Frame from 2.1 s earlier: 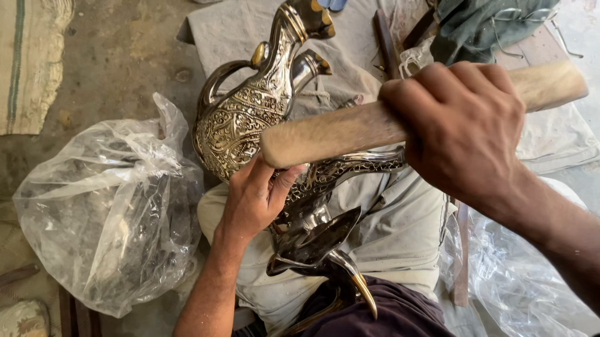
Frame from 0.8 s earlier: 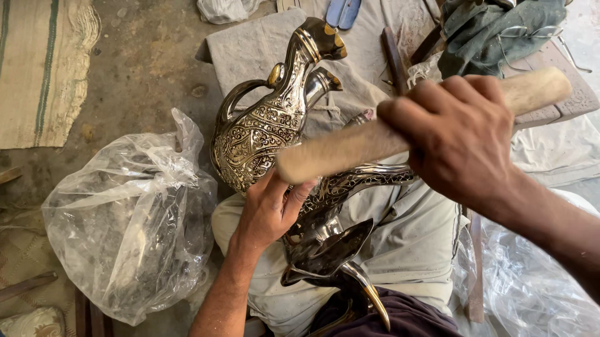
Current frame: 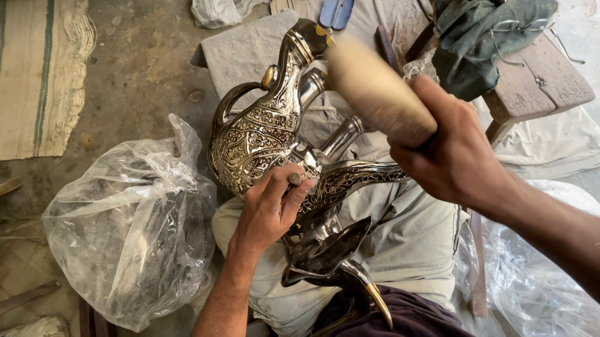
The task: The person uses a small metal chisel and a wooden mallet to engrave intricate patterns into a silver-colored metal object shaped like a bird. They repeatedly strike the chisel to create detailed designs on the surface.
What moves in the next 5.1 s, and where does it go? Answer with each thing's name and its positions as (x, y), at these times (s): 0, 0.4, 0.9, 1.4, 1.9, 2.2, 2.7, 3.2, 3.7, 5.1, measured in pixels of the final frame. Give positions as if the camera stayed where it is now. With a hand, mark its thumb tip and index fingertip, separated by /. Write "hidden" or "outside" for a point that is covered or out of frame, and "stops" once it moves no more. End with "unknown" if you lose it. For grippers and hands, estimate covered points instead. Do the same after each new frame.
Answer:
wooden mallet stick: (394, 103) (389, 108) (411, 137) (392, 135) (390, 116) (409, 145) (383, 136) (406, 154) (457, 149) (437, 107)
small metal chisel: (292, 182) (293, 183) (293, 184) (294, 186) (293, 189) (293, 190) (293, 192) (257, 210) (225, 226) (235, 126)
engraved silver elephant figurine: (302, 187) (302, 187) (302, 187) (302, 187) (302, 187) (302, 187) (302, 187) (302, 187) (302, 185) (301, 144)
left hand: (309, 185)/(302, 170) (309, 187)/(302, 173) (308, 190)/(302, 177) (306, 191)/(302, 174) (305, 194)/(300, 174) (306, 195)/(300, 176) (306, 197)/(301, 175) (304, 200)/(298, 185) (234, 225)/(228, 214) (256, 135)/(239, 119)
right hand: (396, 134)/(392, 117) (393, 143)/(395, 111) (404, 123)/(385, 114) (401, 144)/(390, 125) (396, 147)/(395, 134) (400, 128)/(384, 121) (387, 154)/(377, 124) (397, 143)/(381, 130) (430, 176)/(453, 161) (416, 138)/(443, 97)

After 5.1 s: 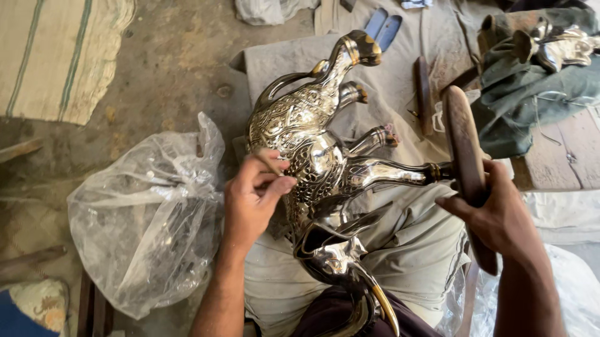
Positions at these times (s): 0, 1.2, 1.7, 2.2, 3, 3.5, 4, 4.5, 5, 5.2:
wooden mallet stick: (471, 176) (435, 126) (456, 148) (437, 116) (435, 117) (442, 151) (441, 105) (460, 179) (490, 207) (469, 181)
small metal chisel: (271, 165) (324, 170) (325, 173) (326, 170) (327, 170) (323, 174) (324, 165) (234, 164) (306, 177) (326, 182)
left hand: (290, 178)/(276, 158) (336, 181)/(332, 168) (336, 182)/(330, 172) (336, 182)/(336, 164) (332, 182)/(332, 163) (333, 182)/(332, 166) (331, 178)/(335, 156) (252, 165)/(241, 152) (318, 183)/(306, 162) (335, 192)/(328, 169)
right hand: (443, 202)/(479, 164) (449, 155)/(446, 125) (456, 144)/(442, 127) (439, 157)/(440, 134) (435, 161)/(431, 133) (440, 138)/(433, 131) (432, 152)/(432, 102) (475, 203)/(479, 169) (477, 244)/(496, 208) (480, 220)/(489, 177)

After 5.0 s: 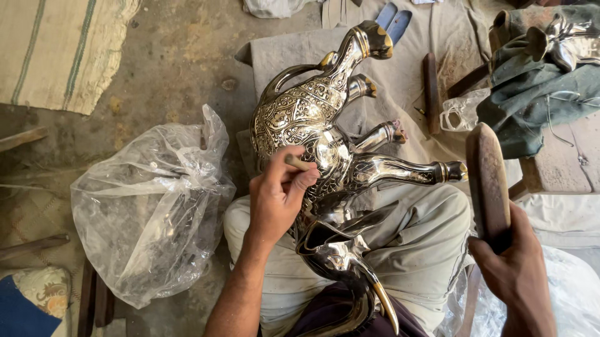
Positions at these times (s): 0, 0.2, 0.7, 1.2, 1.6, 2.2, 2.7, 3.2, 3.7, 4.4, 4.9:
wooden mallet stick: (491, 201) (471, 174) (448, 126) (463, 166) (457, 167) (431, 159) (450, 166) (439, 126) (435, 134) (436, 131) (425, 106)
small metal chisel: (302, 165) (322, 171) (327, 161) (330, 167) (332, 160) (338, 159) (316, 145) (310, 163) (311, 164) (312, 159) (312, 160)
left hand: (314, 171)/(303, 149) (331, 181)/(325, 157) (332, 174)/(329, 152) (338, 173)/(327, 162) (335, 171)/(332, 148) (336, 173)/(340, 147) (325, 156)/(318, 147) (320, 167)/(313, 163) (319, 169)/(311, 157) (314, 172)/(312, 149) (312, 174)/(313, 149)
right hand: (476, 239)/(498, 203) (479, 215)/(492, 171) (462, 170)/(477, 112) (468, 170)/(443, 137) (469, 168)/(453, 136) (461, 184)/(456, 136) (465, 184)/(455, 135) (438, 130)/(407, 102) (443, 126)/(414, 106) (448, 136)/(424, 104) (442, 155)/(437, 111)

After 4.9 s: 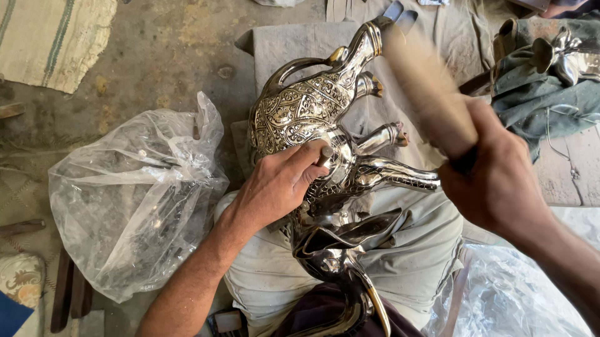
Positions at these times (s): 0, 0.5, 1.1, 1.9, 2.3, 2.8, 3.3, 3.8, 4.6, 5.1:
wooden mallet stick: (441, 108) (434, 122) (444, 166) (445, 133) (426, 116) (436, 136) (482, 125) (468, 100) (355, 52) (321, 33)
small metal chisel: (324, 156) (324, 158) (328, 159) (319, 162) (320, 155) (318, 150) (294, 140) (313, 135) (298, 146) (297, 144)
left hand: (323, 171)/(326, 145) (318, 173)/(327, 141) (327, 170)/(335, 146) (324, 169)/(322, 153) (319, 170)/(324, 143) (323, 162)/(327, 144) (311, 151)/(300, 127) (328, 153)/(311, 137) (322, 155)/(303, 153) (320, 152)/(302, 152)
right hand: (455, 158)/(453, 113) (452, 160)/(457, 114) (463, 176)/(445, 137) (462, 130)/(438, 111) (447, 151)/(437, 114) (472, 161)/(457, 115) (483, 169)/(500, 125) (482, 112)/(480, 74) (398, 52)/(362, 24) (392, 69)/(368, 5)

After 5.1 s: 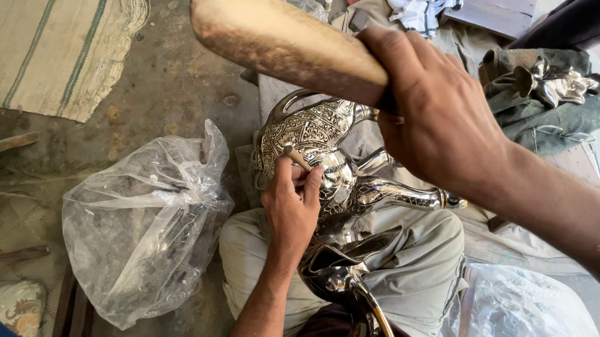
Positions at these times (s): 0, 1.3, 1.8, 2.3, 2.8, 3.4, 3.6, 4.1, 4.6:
wooden mallet stick: (328, 62) (421, 108) (430, 115) (443, 127) (384, 114) (410, 105) (376, 92) (390, 106) (386, 82)
small metal chisel: (300, 160) (306, 160) (309, 161) (313, 160) (314, 158) (307, 156) (315, 156) (314, 156) (318, 153)
left hand: (322, 167)/(305, 168) (324, 166)/(308, 169) (326, 166)/(311, 169) (327, 170)/(313, 165) (328, 172)/(316, 160) (324, 169)/(311, 156) (331, 171)/(317, 156) (331, 171)/(316, 159) (332, 170)/(318, 154)
right hand: (390, 93)/(369, 41) (405, 110)/(379, 92) (409, 111)/(397, 88) (427, 131)/(414, 107) (422, 130)/(413, 96) (445, 145)/(471, 123) (394, 134)/(413, 98) (417, 125)/(417, 106) (407, 133)/(412, 102)

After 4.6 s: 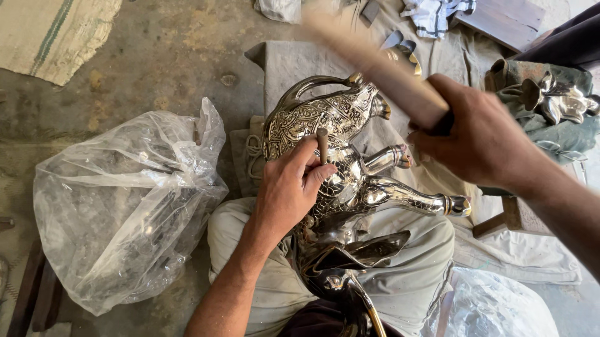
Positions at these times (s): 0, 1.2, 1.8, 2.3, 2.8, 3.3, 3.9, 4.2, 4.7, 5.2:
wooden mallet stick: (398, 82) (435, 104) (449, 137) (473, 97) (447, 128) (440, 157) (451, 127) (453, 141) (447, 147) (452, 156)
small metal chisel: (322, 148) (328, 152) (331, 158) (334, 156) (333, 160) (335, 162) (324, 156) (325, 163) (324, 169) (324, 162)
left hand: (336, 167)/(323, 149) (336, 172)/(329, 148) (339, 176)/(331, 156) (336, 177)/(336, 153) (334, 179)/(334, 153) (329, 182)/(339, 152) (332, 178)/(324, 152) (334, 182)/(326, 160) (335, 183)/(327, 161) (330, 180)/(327, 159)
right hand: (414, 137)/(421, 106) (453, 143)/(454, 107) (468, 150)/(459, 125) (457, 151)/(472, 106) (460, 156)/(466, 130) (463, 174)/(457, 148) (450, 180)/(467, 141) (470, 152)/(464, 130) (465, 150)/(456, 131) (468, 164)/(465, 136)

